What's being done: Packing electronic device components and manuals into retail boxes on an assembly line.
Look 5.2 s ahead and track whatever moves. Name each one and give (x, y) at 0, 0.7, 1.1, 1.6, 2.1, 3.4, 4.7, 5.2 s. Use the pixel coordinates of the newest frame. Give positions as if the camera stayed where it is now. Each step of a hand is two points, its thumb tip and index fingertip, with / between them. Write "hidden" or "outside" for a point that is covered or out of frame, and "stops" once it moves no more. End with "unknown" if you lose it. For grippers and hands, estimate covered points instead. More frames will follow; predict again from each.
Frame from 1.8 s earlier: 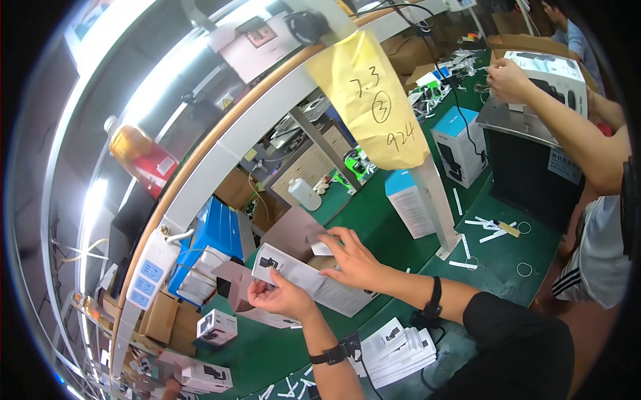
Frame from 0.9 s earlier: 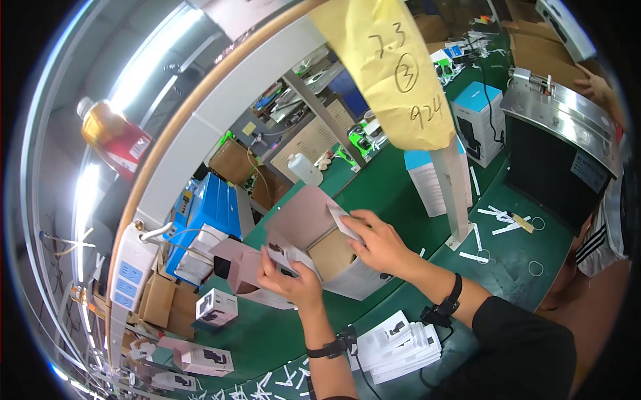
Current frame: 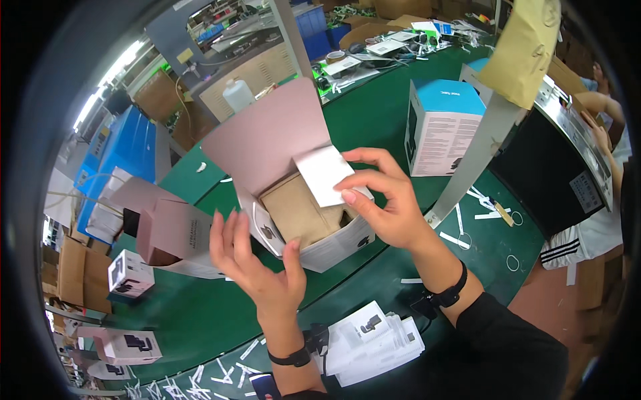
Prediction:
white retail box with blue lid: (303, 200) (306, 204) (292, 206) (296, 197) (298, 195) (314, 195) (328, 184) (364, 173)
white folded manual: (266, 228) (257, 226) (252, 225) (269, 202) (281, 210) hidden hidden hidden
left hand: (287, 235)/(247, 210) (281, 234)/(257, 218) (242, 236)/(228, 214) (271, 202)/(259, 180) (271, 208)/(256, 211) (313, 189)/(307, 167) (330, 194)/(317, 175) (373, 181)/(375, 164)
right hand: (347, 197)/(342, 185) (345, 206)/(335, 171) (342, 210)/(334, 174) (363, 190)/(364, 158) (366, 185)/(364, 155) (364, 164)/(359, 166) (363, 193)/(373, 170) (392, 179)/(405, 164)

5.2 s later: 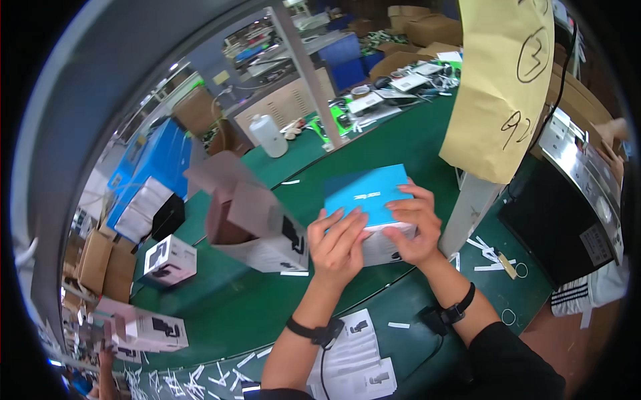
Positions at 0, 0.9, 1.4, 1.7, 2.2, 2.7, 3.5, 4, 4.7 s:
white retail box with blue lid: (369, 215) (384, 186) stops
white retail box with blue lid: (255, 222) (255, 222) (255, 222) (255, 222) (255, 222) (255, 222) (273, 213) (319, 260) (317, 252)
white folded manual: hidden hidden hidden hidden hidden (364, 375) (355, 378) (252, 297) (235, 243)
stack of white manuals: (353, 360) (344, 365) (347, 364) (344, 364) (361, 375) stops
left hand: (362, 231)/(363, 216) (349, 356)/(325, 320) (331, 358)/(328, 327) (321, 333)/(311, 315) (345, 388)/(332, 377) outside/(335, 372) (335, 394)/(321, 375) (247, 318)/(216, 310) (252, 254)/(204, 228)
right hand: (378, 231)/(391, 217) (388, 240)/(385, 222) (388, 309)/(385, 308) (387, 312)/(382, 310) (388, 307)/(382, 302) (388, 307)/(381, 299) (295, 236)/(291, 229) (321, 289)/(311, 285) (335, 237)/(340, 198)

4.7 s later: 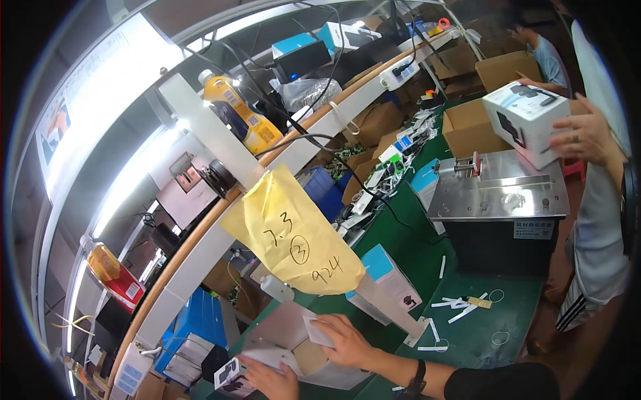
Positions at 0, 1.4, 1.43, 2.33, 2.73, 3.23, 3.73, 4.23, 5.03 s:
white retail box with blue lid: (311, 352) (352, 342) (350, 343) (356, 338) (354, 336) (349, 338) (352, 333) (359, 328) (365, 308)
left hand: (282, 365)/(247, 353) (323, 346)/(304, 335) (316, 344)/(293, 335) (345, 354)/(327, 330) (328, 346)/(326, 326) (337, 357)/(326, 339) (350, 353)/(339, 342) (344, 354)/(339, 340) outside
right hand: (326, 342)/(316, 320) (343, 329)/(336, 330) (342, 330)/(335, 331) (351, 346)/(345, 325) (343, 336)/(343, 322) (344, 353)/(346, 339) (353, 354)/(358, 344) (355, 323)/(361, 321) outside/(281, 399)

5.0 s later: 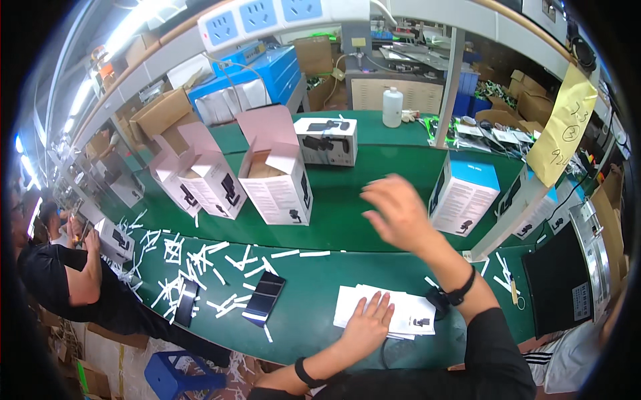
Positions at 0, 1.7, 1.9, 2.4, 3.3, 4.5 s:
white retail box with blue lid: (275, 180) (393, 201) (397, 196) (415, 192) (402, 208) (401, 192)
white folded manual: (396, 311) (355, 140) (333, 149) (360, 168) hidden hidden
left hand: (382, 324)/(389, 304) (353, 163)/(345, 149) (346, 163)/(327, 152) (359, 158)/(318, 130) (373, 183)/(378, 180) (389, 199)/(382, 176)
right hand: (371, 216)/(369, 196) (385, 207)/(398, 191) (391, 213)/(400, 198) (414, 216)/(420, 196) (428, 184)/(412, 192) (430, 209)/(437, 194)

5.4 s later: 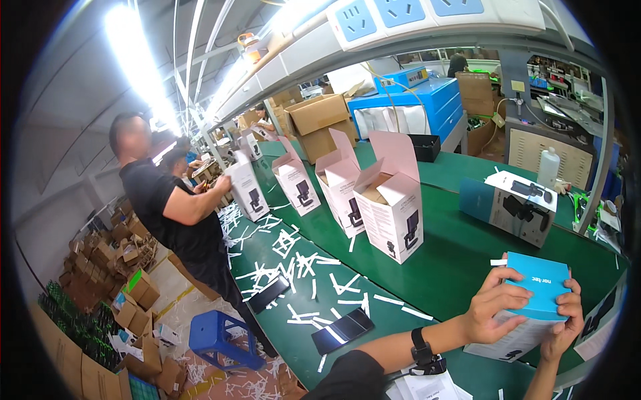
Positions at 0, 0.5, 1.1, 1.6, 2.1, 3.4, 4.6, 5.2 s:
white retail box with blue lid: (523, 305) (527, 299) (520, 298) (514, 302) (532, 301) (590, 286) stops
white retail box with blue lid: (391, 212) (391, 212) (391, 212) (391, 212) (391, 212) (484, 238) (507, 254) (511, 254)
white folded manual: hidden hidden hidden hidden hidden hidden outside (507, 360)
white paper strip: (499, 262) hidden hidden (461, 250) (451, 221) hidden hidden hidden
left hand: (518, 318)/(521, 306) (520, 325)/(515, 317) (503, 290)/(498, 281) (472, 249)/(474, 245) (434, 221)/(433, 224) (487, 266)/(478, 258) (446, 385)/(450, 385) (485, 342)/(488, 338)
right hand: (554, 330)/(557, 314) (544, 342)/(552, 329) (516, 318)/(566, 266) (515, 327)/(555, 263) (542, 326)/(569, 264) (480, 294)/(524, 236) (504, 294)/(542, 241) (504, 291)/(540, 241)

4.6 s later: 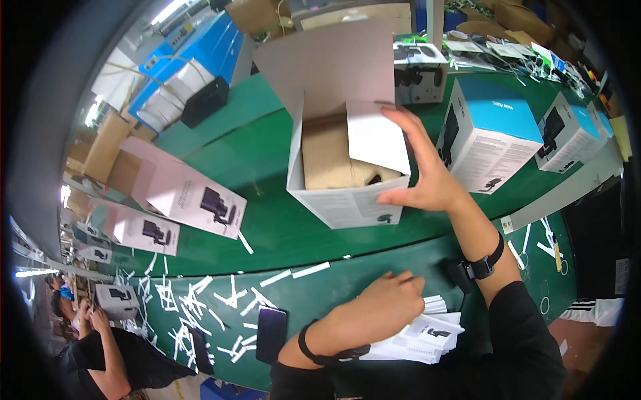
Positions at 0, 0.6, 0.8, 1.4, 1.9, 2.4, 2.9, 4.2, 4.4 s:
white retail box with blue lid: (348, 160) (350, 155) (352, 154) (329, 192) (335, 181) (346, 165) (359, 184) (369, 174) (375, 176)
white folded manual: (426, 333) (443, 266) (240, 208) (253, 227) (267, 238) hidden hidden hidden hidden
left hand: (400, 313)/(404, 309) (400, 267)/(400, 264) (265, 209)/(239, 197) (278, 230)/(241, 209) (294, 227)/(228, 234) (299, 202)/(252, 173) (338, 213)/(328, 184) (346, 242)/(336, 197) (359, 240)/(334, 189)
right hand: (380, 199)/(387, 113) (377, 195)/(385, 113) (382, 206)/(386, 117) (375, 247)/(370, 158) (387, 241)/(382, 145) (390, 222)/(386, 134) (386, 203)/(394, 182) (418, 225)/(383, 181) (387, 225)/(379, 178)

